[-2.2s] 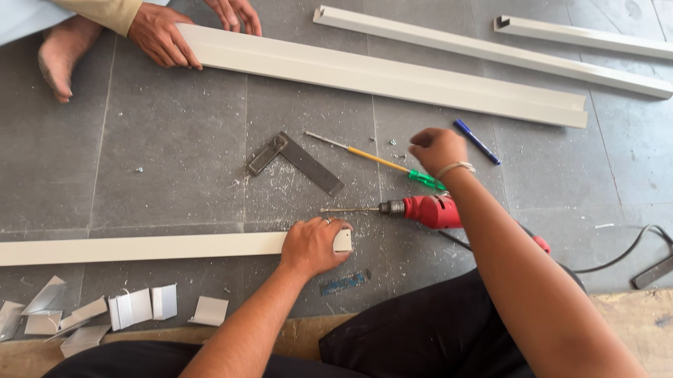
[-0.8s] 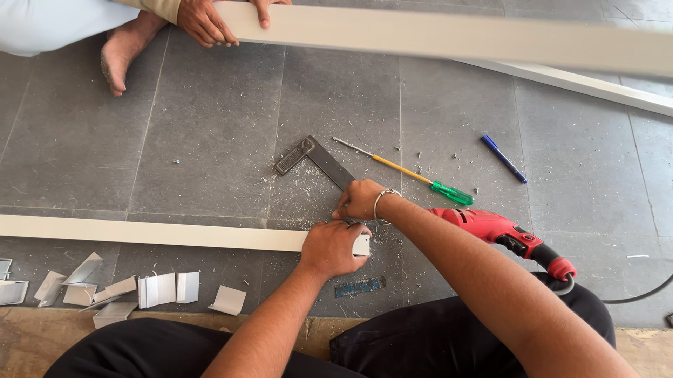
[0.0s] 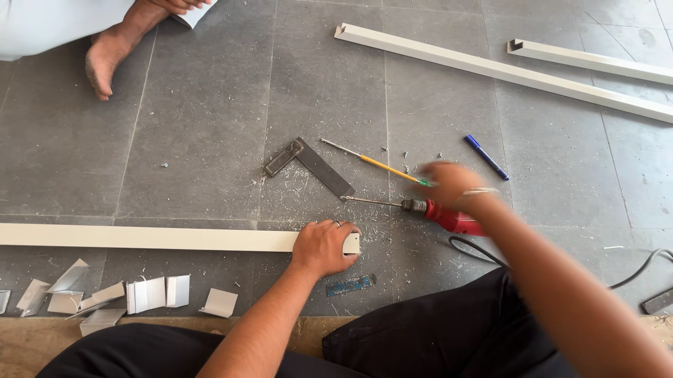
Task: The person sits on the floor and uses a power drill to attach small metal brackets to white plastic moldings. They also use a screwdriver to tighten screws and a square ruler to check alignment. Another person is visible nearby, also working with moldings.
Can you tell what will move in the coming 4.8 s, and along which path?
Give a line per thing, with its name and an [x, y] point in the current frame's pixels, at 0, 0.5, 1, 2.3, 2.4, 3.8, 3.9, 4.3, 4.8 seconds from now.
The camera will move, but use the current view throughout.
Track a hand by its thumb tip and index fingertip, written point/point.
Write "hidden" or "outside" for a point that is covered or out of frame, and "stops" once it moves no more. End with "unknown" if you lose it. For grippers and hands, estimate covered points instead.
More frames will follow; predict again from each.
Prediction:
red power drill: [457, 218] [479, 216] [629, 148] hidden hidden [404, 261] [401, 264] [406, 256] [418, 243]
right hand: [418, 192]/[428, 176] [494, 196]/[495, 225] outside/[619, 110] [464, 261]/[424, 195] [445, 262]/[414, 203] [461, 255]/[434, 191] [459, 256]/[431, 189] [452, 260]/[425, 196] [458, 255]/[432, 193]

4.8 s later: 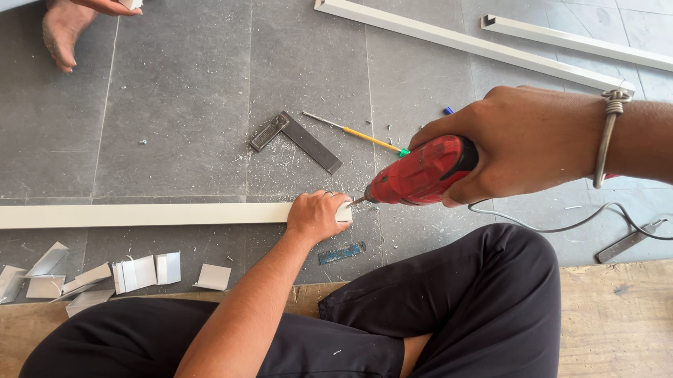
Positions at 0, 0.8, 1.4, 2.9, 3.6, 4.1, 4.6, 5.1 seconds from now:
long white molding with end bracket: [168, 214] [174, 211] [178, 211] [158, 193] [123, 202] [126, 206] [133, 204] [141, 205]
red power drill: [429, 171] [395, 189] [558, 166] [530, 214] [530, 214] [530, 214] hidden hidden
green and yellow screwdriver: [371, 140] [371, 140] [371, 140] [394, 134] [417, 144] [367, 130] [351, 174] [359, 166]
left hand: [348, 224]/[346, 201] [350, 224]/[347, 204] [349, 227]/[349, 200] [332, 215]/[318, 194] [324, 228]/[322, 208] [318, 236]/[323, 207] [315, 239]/[316, 217] [319, 236]/[319, 213]
right hand: [451, 203]/[424, 151] [425, 226]/[395, 200] [569, 168]/[569, 162] [420, 150]/[417, 154] [448, 120]/[433, 120] [384, 97]/[365, 99] [357, 157]/[363, 150] [354, 202]/[357, 181]

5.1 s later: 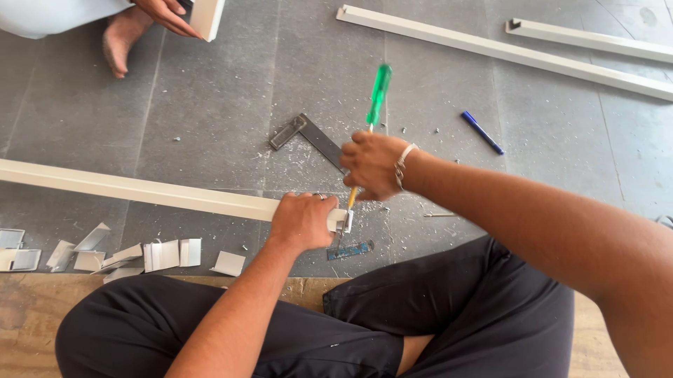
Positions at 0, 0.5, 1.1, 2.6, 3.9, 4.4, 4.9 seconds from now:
long white molding with end bracket: [168, 194] [167, 190] [175, 190] [174, 189] [180, 187] stops
green and yellow screwdriver: [363, 163] [358, 171] [360, 169] [376, 122] [379, 134] [385, 137] [400, 152]
left hand: [329, 233]/[330, 211] [329, 233]/[332, 211] [323, 233]/[329, 217] [322, 236]/[326, 224] [325, 233]/[330, 220] [324, 234]/[327, 222] [325, 238]/[328, 227]
right hand: [363, 201]/[367, 181] [362, 217]/[372, 188] [364, 226]/[376, 191] [371, 188]/[380, 167] [354, 242]/[377, 201] [350, 243]/[377, 206] [350, 248]/[377, 215]

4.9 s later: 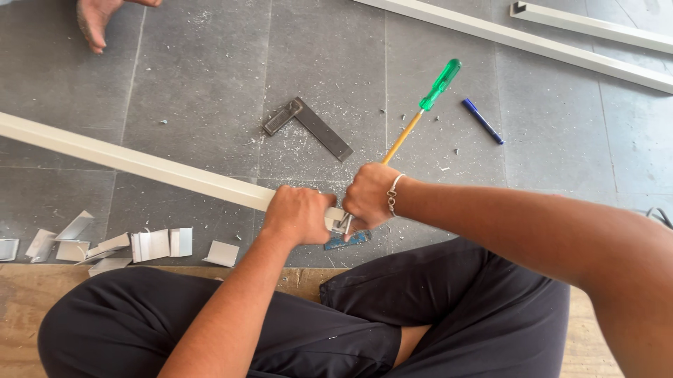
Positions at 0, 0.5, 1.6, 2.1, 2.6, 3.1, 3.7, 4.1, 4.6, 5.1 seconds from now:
long white molding with end bracket: [168, 172] [173, 172] [149, 163] [160, 162] [162, 159] [170, 158] [154, 154] [148, 149] [101, 171] [94, 168]
green and yellow screwdriver: [401, 141] [382, 117] [409, 114] [450, 120] [446, 150] [397, 204] [384, 181] stops
dark metal try square: [314, 124] [314, 124] [314, 124] [314, 124] [314, 124] [314, 124] [314, 124] [328, 137] [376, 116] [328, 142]
left hand: [321, 228]/[324, 217] [322, 228]/[333, 210] [331, 233]/[332, 223] [337, 215]/[341, 201] [337, 217]/[337, 182] [329, 206]/[327, 180] [329, 208]/[328, 184] [329, 203]/[321, 179] [306, 252]/[300, 209] [293, 237]/[292, 209]
right hand: [348, 239]/[375, 205] [363, 229]/[372, 187] [376, 224]/[386, 197] [429, 101]/[444, 122] [454, 128]/[440, 127] [405, 177]/[408, 171] [329, 131]/[326, 112] [316, 128]/[311, 108] [393, 106]/[384, 93] [342, 127]/[334, 119]

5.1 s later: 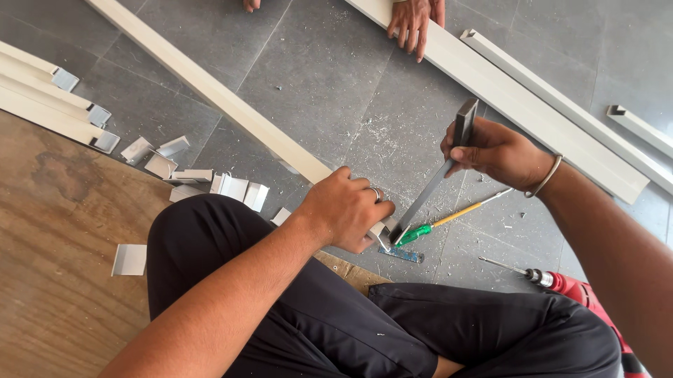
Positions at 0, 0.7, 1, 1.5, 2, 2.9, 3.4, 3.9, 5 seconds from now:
long white molding with end bracket: [231, 106] [228, 99] [229, 97] [233, 100] [236, 97] [336, 111] stops
dark metal try square: [449, 163] [443, 171] [449, 176] [449, 179] [502, 127] [626, 240] [631, 249] [632, 252] [618, 244]
left hand: [366, 235]/[377, 209] [374, 215]/[370, 201] [367, 222]/[371, 205] [368, 218]/[365, 204] [369, 231]/[379, 207] [486, 188]/[500, 159] [480, 186]/[498, 160] [477, 183]/[494, 160] [482, 176]/[490, 155]
right hand: [455, 155]/[449, 146] [437, 181]/[449, 156] [439, 187]/[452, 164] [439, 187]/[454, 164] [482, 144]/[494, 129] [630, 228]/[628, 210] [625, 244]/[625, 223] [623, 247]/[619, 226] [616, 245]/[616, 228]

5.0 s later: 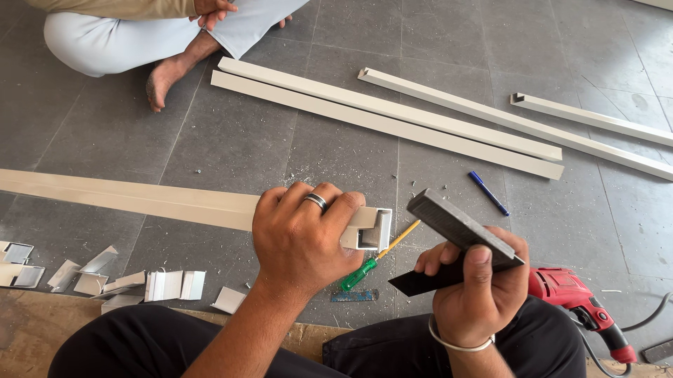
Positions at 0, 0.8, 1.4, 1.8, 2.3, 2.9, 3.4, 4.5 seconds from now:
long white molding with end bracket: [189, 205] [191, 206] [190, 204] [193, 210] [194, 224] [212, 235] [209, 236] [198, 236]
dark metal try square: [468, 254] [387, 208] [360, 192] stops
left hand: [359, 217]/[354, 198] [353, 218]/[356, 200] [371, 242]/[365, 230] [345, 244]/[349, 219] [341, 265]/[329, 232] [327, 255]/[337, 232] [341, 278]/[343, 237] [350, 269]/[346, 242]
right hand: [482, 250]/[481, 232] [380, 227]/[371, 226] [415, 244]/[422, 218] [409, 232]/[412, 222] [363, 256]/[366, 232] [439, 208]/[420, 206] [446, 200]/[448, 195] [429, 259]/[428, 257]

